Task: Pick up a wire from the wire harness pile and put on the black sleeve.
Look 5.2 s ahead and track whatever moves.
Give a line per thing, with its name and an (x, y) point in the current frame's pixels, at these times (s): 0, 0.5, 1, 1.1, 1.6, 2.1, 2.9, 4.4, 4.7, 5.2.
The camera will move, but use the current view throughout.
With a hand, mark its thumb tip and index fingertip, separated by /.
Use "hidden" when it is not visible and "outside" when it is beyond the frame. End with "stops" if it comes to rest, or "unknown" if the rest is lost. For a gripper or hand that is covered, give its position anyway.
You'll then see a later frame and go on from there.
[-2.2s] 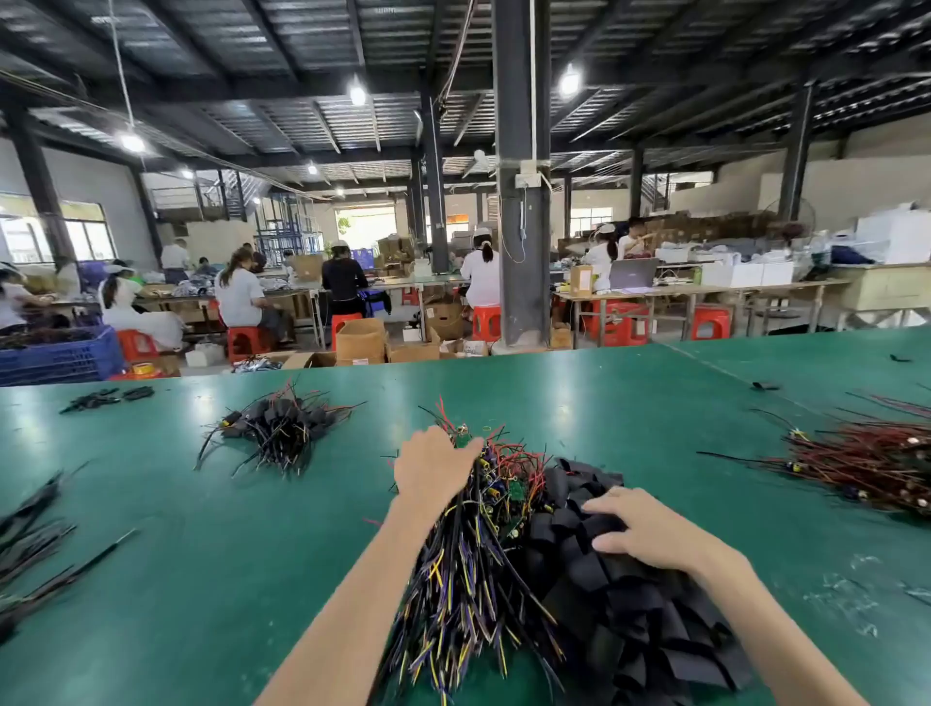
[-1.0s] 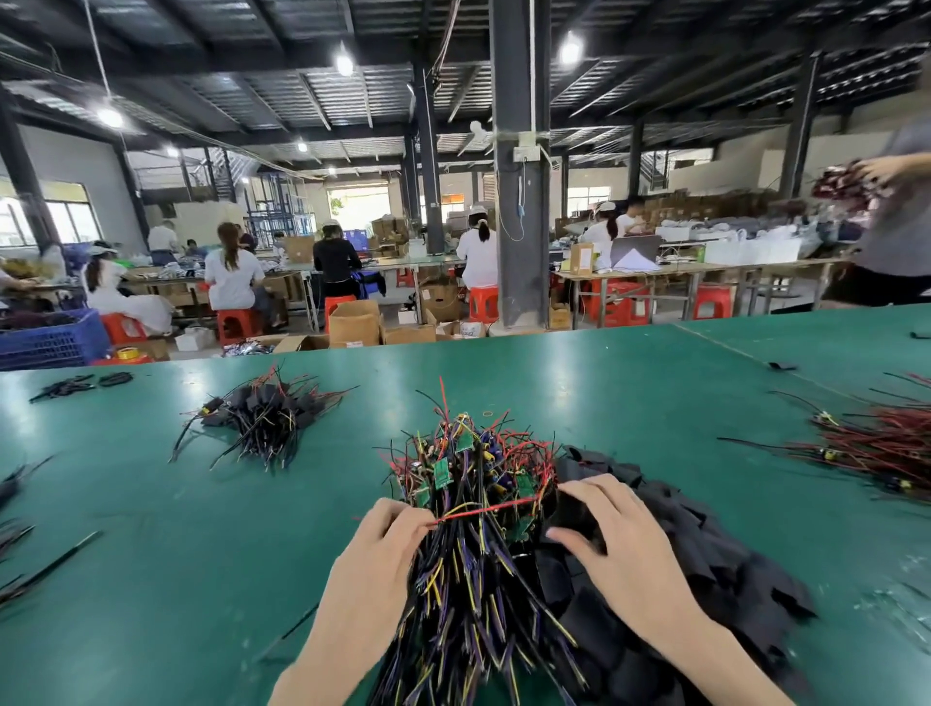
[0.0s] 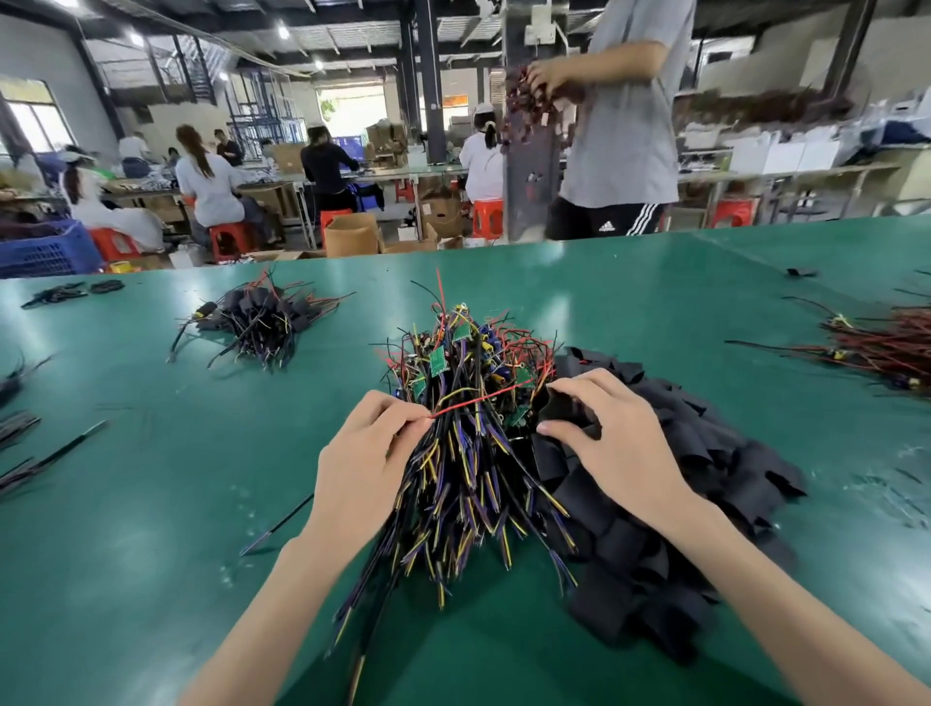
wire harness with green circuit board: (390, 440) (397, 448) (396, 446) (396, 448) (455, 450) (465, 451) (460, 459) (220, 477) (211, 488) (211, 488)
black sleeve: (561, 408) (556, 413) (562, 413) (562, 413) (508, 444) (503, 448) (488, 460) (236, 451) (226, 459) (226, 459)
wire harness with green circuit board: hidden hidden hidden hidden hidden hidden hidden hidden (437, 360) (438, 333)
left hand: (422, 419)/(427, 421) (426, 423)/(435, 418) (425, 423)/(432, 417) (426, 421)/(431, 414) (475, 456)/(472, 427) (477, 458)/(480, 438) (472, 469)/(454, 402) (235, 467)/(238, 440) (421, 346)/(418, 350) (439, 299)/(447, 297)
right hand: (539, 423)/(547, 390) (543, 426)/(549, 389) (543, 425)/(551, 389) (544, 425)/(549, 389) (511, 455)/(508, 414) (515, 458)/(500, 417) (507, 477)/(492, 432) (582, 425)/(589, 405) (567, 434)/(575, 398) (557, 432)/(570, 419)

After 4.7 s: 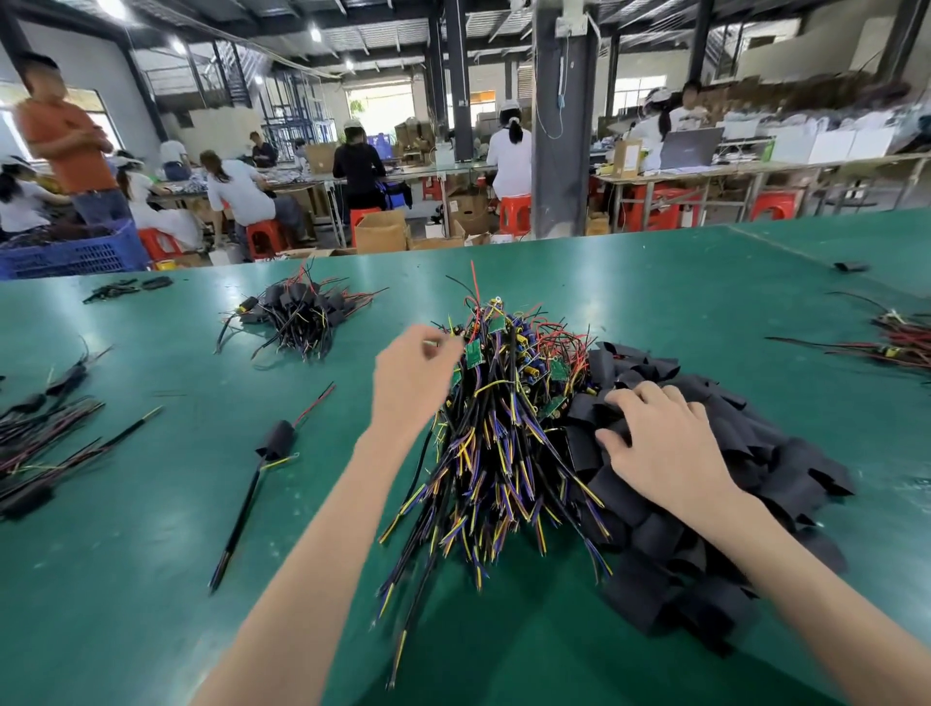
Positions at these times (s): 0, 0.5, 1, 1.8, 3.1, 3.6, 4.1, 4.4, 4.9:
wire harness with green circuit board: (471, 352) (473, 325) (415, 349) (432, 432) (444, 441) (478, 439) (458, 469) (468, 469) (458, 476)
black sleeve: hidden hidden hidden (594, 411) (569, 401) (526, 437) (532, 438) (548, 426) (518, 458)
left hand: (457, 338)/(453, 342) (475, 292)/(483, 291) (455, 308)/(435, 315) (422, 439)/(464, 399) (467, 425)/(489, 410) (485, 439)/(504, 409) (493, 465)/(494, 384) (487, 478)/(475, 457) (479, 476)/(467, 481)
right hand: (600, 427)/(607, 392) (589, 425)/(602, 412) (585, 431)/(580, 414) (611, 414)/(587, 397) (568, 413)/(560, 380) (534, 454)/(541, 414) (538, 447)/(560, 430) (551, 436)/(574, 416) (522, 476)/(534, 448)

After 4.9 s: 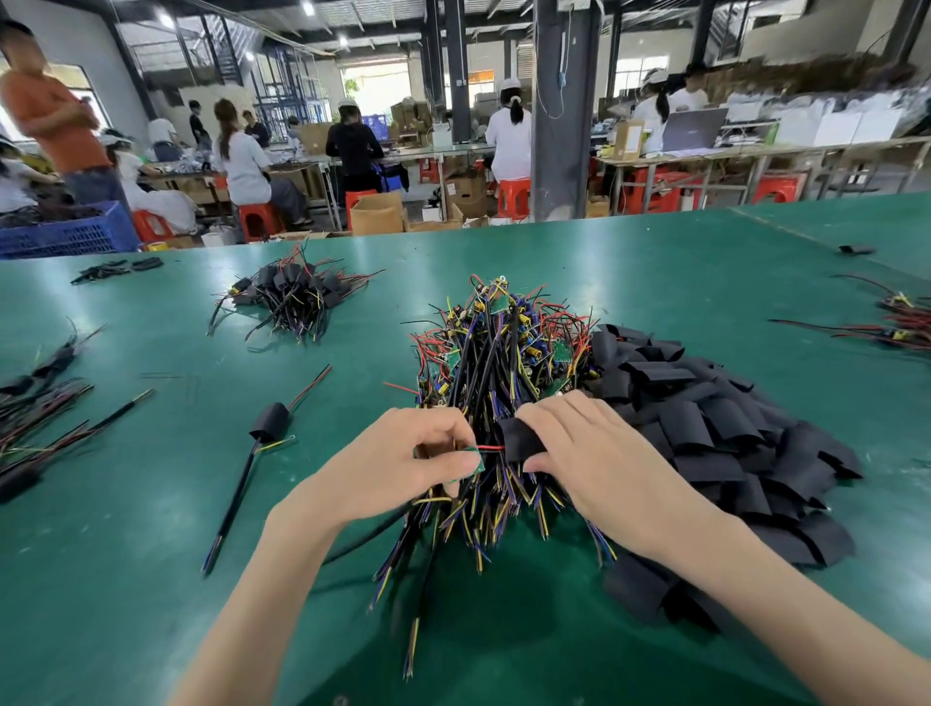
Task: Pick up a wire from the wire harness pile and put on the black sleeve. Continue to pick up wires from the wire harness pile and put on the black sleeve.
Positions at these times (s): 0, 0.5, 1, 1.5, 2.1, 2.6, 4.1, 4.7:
wire harness with green circuit board: (458, 459) (490, 427) (492, 443) (486, 446) (362, 368) (285, 444) hidden (319, 467)
black sleeve: (519, 440) (534, 421) (525, 434) (520, 439) (402, 336) (304, 423) hidden (325, 433)
wire harness with green circuit board: hidden hidden hidden hidden hidden hidden (394, 266) (409, 373)
black sleeve: hidden hidden hidden hidden hidden hidden (623, 344) (595, 374)
left hand: (480, 458)/(467, 463) (497, 449)/(491, 425) (488, 427)/(492, 450) (490, 435)/(486, 444) (368, 360)/(381, 339) (280, 431)/(296, 408) (420, 225)/(427, 235) (433, 361)/(441, 369)
right hand: (524, 458)/(536, 430) (537, 442)/(528, 402) (531, 457)/(525, 411) (526, 459)/(525, 417) (621, 357)/(617, 318) (656, 385)/(654, 370) (622, 367)/(642, 320) (586, 394)/(590, 359)

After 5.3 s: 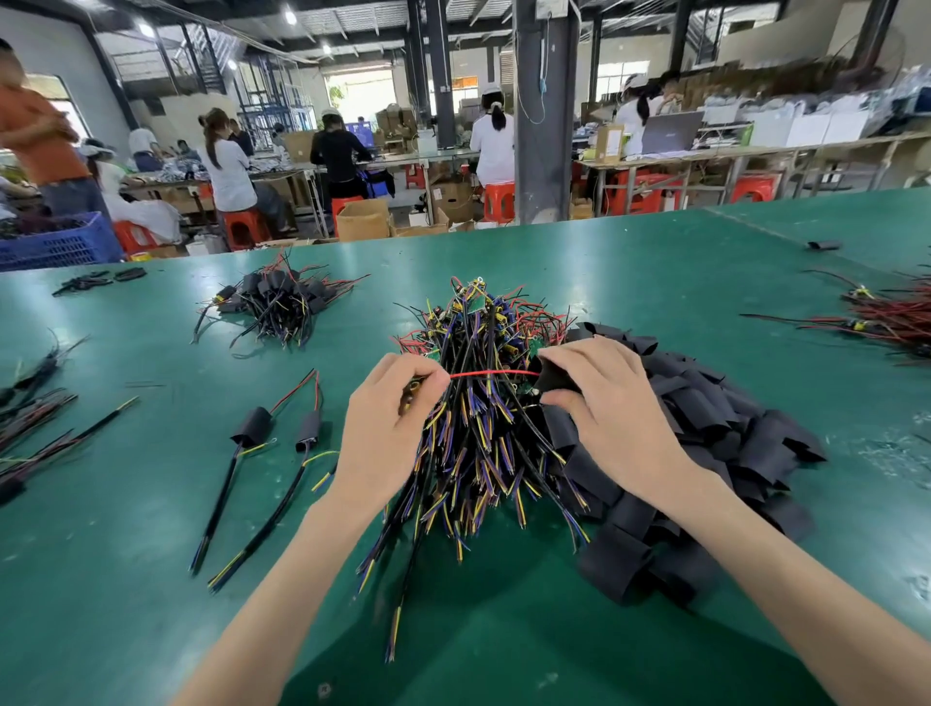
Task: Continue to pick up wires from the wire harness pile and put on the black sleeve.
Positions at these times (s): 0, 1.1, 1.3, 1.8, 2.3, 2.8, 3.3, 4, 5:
wire harness with green circuit board: (412, 387) (414, 371) (419, 376) (421, 384) (469, 410) (466, 419) (452, 420) (275, 440) (265, 445)
black sleeve: (556, 376) (576, 360) (574, 358) (576, 353) (513, 399) (512, 409) (497, 417) hidden (282, 421)
left hand: (440, 377)/(446, 383) (419, 377)/(438, 345) (426, 383)/(445, 352) (429, 387)/(452, 355) (480, 414)/(485, 388) (483, 419)/(484, 391) (481, 421)/(485, 397) (306, 419)/(296, 414) (457, 276)/(462, 278)
right hand: (549, 392)/(547, 360) (568, 380)/(570, 343) (565, 376)/(566, 340) (571, 366)/(568, 333) (517, 413)/(505, 376) (514, 425)/(502, 385) (508, 430)/(492, 390) (598, 384)/(599, 353) (571, 415)/(580, 401)

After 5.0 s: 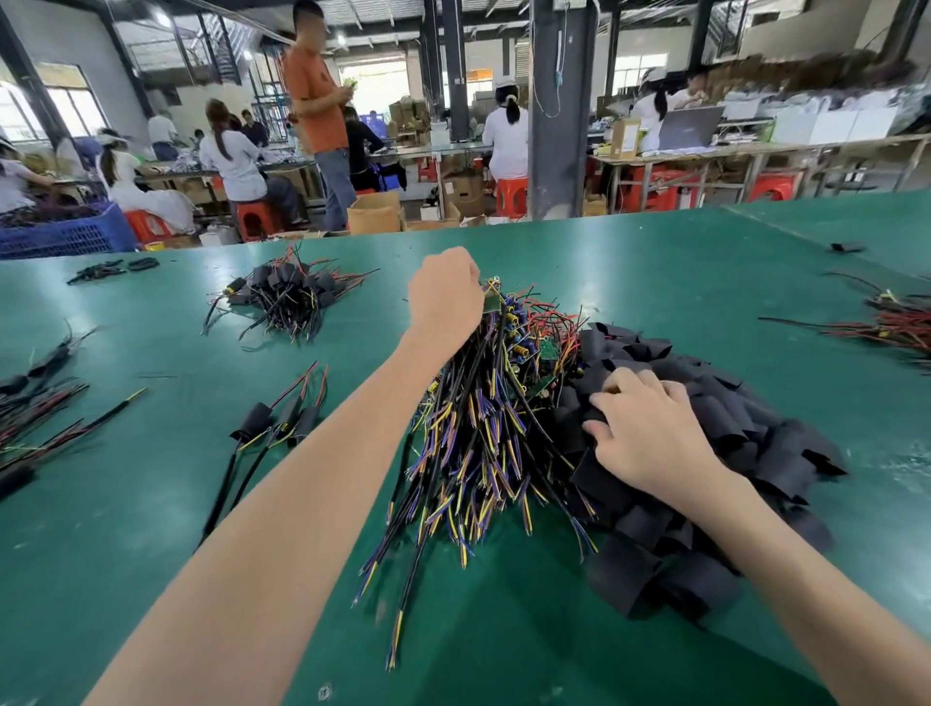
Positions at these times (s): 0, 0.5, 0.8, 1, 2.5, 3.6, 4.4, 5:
wire harness with green circuit board: (480, 303) (480, 301) (481, 283) (480, 245) (394, 395) (484, 434) (492, 438) (492, 441)
black sleeve: (596, 409) (595, 417) (595, 417) (596, 419) (568, 398) (527, 427) (531, 444) (521, 450)
left hand: (467, 273)/(472, 275) (493, 287)/(475, 289) (494, 271)/(472, 250) (484, 236)/(479, 241) (417, 387)/(422, 398) (485, 443)/(489, 413) stops
right hand: (581, 418)/(590, 404) (598, 425)/(593, 407) (598, 425)/(595, 407) (604, 432)/(596, 405) (551, 415)/(561, 383) (529, 442)/(524, 403) (518, 458)/(514, 421) (513, 469)/(506, 426)

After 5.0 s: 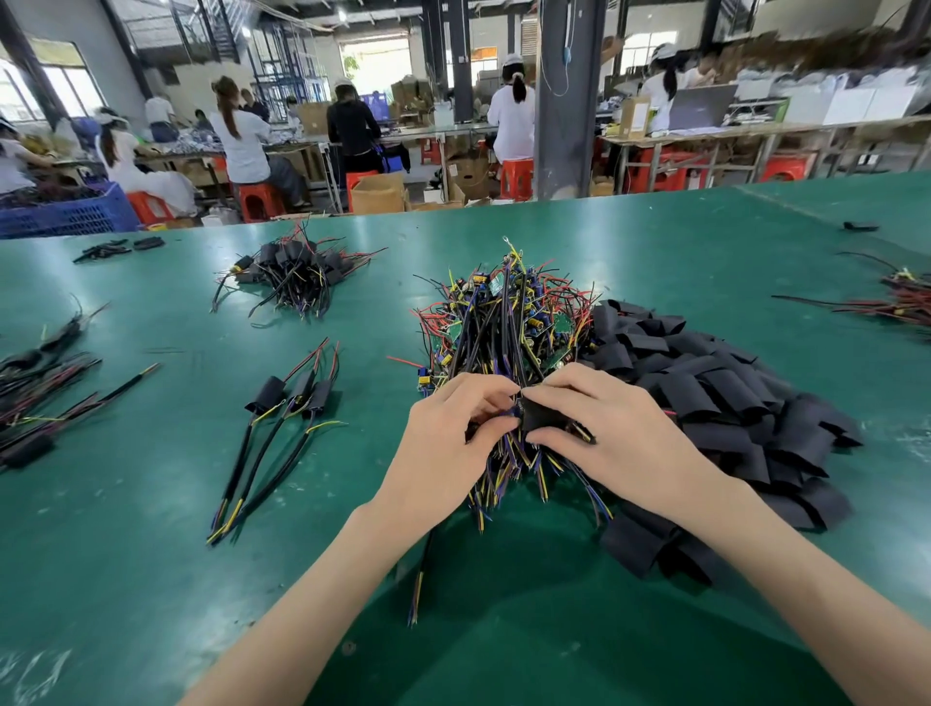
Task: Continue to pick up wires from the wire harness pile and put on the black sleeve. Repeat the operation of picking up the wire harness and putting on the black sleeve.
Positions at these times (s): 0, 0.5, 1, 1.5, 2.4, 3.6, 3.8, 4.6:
wire harness with green circuit board: (509, 410) (502, 411) (499, 410) (502, 409) (327, 334) (290, 412) stops
black sleeve: (543, 415) (534, 414) (525, 410) (533, 407) (336, 290) (292, 388) stops
wire harness with green circuit board: hidden hidden hidden hidden hidden (509, 245) (506, 204) (401, 317)
black sleeve: hidden hidden hidden hidden hidden (632, 351) (635, 350) (600, 363)
left hand: (505, 416)/(512, 384) (513, 420)/(518, 381) (511, 418)/(513, 368) (510, 413)/(502, 365) (329, 323)/(327, 280) (503, 253)/(515, 254) (494, 205)/(506, 199) (381, 291)/(402, 350)
right hand: (531, 437)/(524, 395) (534, 437)/(528, 396) (527, 431)/(513, 380) (527, 427)/(522, 381) (674, 336)/(702, 333) (626, 366)/(648, 332) (626, 363)/(650, 327) (581, 380)/(590, 335)

